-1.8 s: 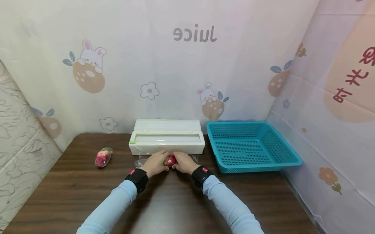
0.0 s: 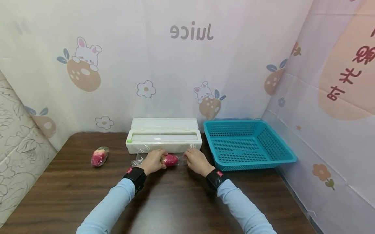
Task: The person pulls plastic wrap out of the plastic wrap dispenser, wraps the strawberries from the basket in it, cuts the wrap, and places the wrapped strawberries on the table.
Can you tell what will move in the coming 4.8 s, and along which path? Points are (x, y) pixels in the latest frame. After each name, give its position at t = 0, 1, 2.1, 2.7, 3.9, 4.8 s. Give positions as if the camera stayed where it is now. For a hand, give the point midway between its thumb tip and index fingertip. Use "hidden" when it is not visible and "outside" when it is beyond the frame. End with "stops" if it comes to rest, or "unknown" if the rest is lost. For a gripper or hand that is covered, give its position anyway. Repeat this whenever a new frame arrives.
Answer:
left hand: (172, 162) (171, 160) (170, 157) (170, 154) (156, 151) (136, 142)
right hand: (190, 158) (174, 160) (175, 157) (175, 156) (173, 157) (169, 154)

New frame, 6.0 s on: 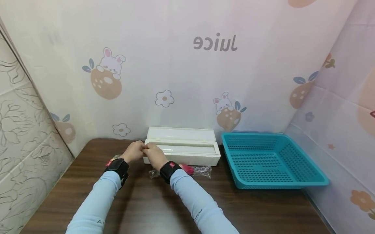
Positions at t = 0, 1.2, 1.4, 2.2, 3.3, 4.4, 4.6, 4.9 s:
left hand: (151, 153) (151, 153) (152, 154) (152, 153) (161, 153) stops
right hand: (149, 153) (154, 153) (156, 153) (172, 154) (174, 152) (190, 153) (199, 153) (203, 153)

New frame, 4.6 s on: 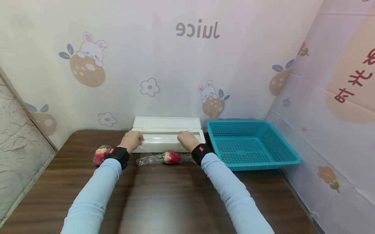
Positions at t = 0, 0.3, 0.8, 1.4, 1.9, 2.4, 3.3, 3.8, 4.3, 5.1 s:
red and yellow strawberry: (171, 157) (171, 157) (171, 157) (171, 157) (171, 157) (171, 157) (170, 155) (170, 155) (171, 160) (173, 176)
clear plastic wrap sheet: (164, 158) (164, 158) (164, 158) (164, 158) (164, 158) (164, 158) (165, 157) (165, 157) (166, 162) (171, 173)
left hand: (147, 142) (146, 142) (146, 141) (147, 141) (147, 141) (147, 141) (147, 141) (145, 139) (157, 149) (173, 176)
right hand: (185, 140) (189, 140) (195, 139) (198, 136) (200, 134) (201, 136) (175, 158) (176, 157) (175, 163) (177, 177)

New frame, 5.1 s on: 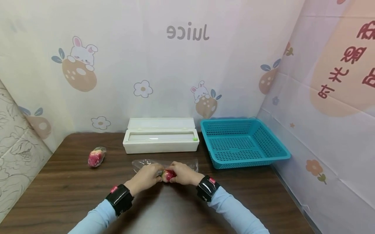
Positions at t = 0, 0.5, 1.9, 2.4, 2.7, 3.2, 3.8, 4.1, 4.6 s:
clear plastic wrap sheet: (165, 170) (167, 173) (168, 176) (167, 176) (167, 175) (167, 174) (165, 172) stops
left hand: (169, 175) (174, 180) (174, 181) (173, 177) (173, 174) (173, 173) (170, 165) (171, 169) (172, 171)
right hand: (172, 177) (174, 178) (180, 171) (180, 171) (181, 168) (176, 177) (176, 172) stops

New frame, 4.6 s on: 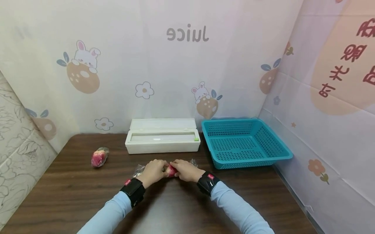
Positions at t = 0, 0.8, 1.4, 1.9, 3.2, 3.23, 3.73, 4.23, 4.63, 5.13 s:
red and yellow strawberry: (171, 170) (169, 170) (171, 169) (170, 169) (171, 166) (171, 166) (170, 166) (171, 169) (177, 169) (181, 169)
left hand: (174, 171) (172, 168) (175, 171) (175, 171) (174, 169) (174, 169) (175, 168) (177, 171) (169, 169) (149, 168)

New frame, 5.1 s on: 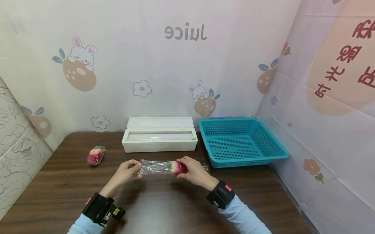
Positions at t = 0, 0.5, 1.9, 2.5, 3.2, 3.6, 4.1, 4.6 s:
red and yellow strawberry: (178, 168) (178, 168) (167, 163) (162, 164) (163, 166) (167, 164) (160, 161) (161, 165)
clear plastic wrap sheet: (168, 168) (168, 164) (164, 161) (161, 163) (162, 164) (166, 162) (162, 168) (163, 170)
left hand: (146, 166) (153, 154) (162, 149) (161, 154) (163, 159) (169, 160) (162, 155) (163, 157)
right hand: (182, 170) (180, 169) (172, 165) (168, 166) (169, 167) (172, 166) (167, 184) (167, 189)

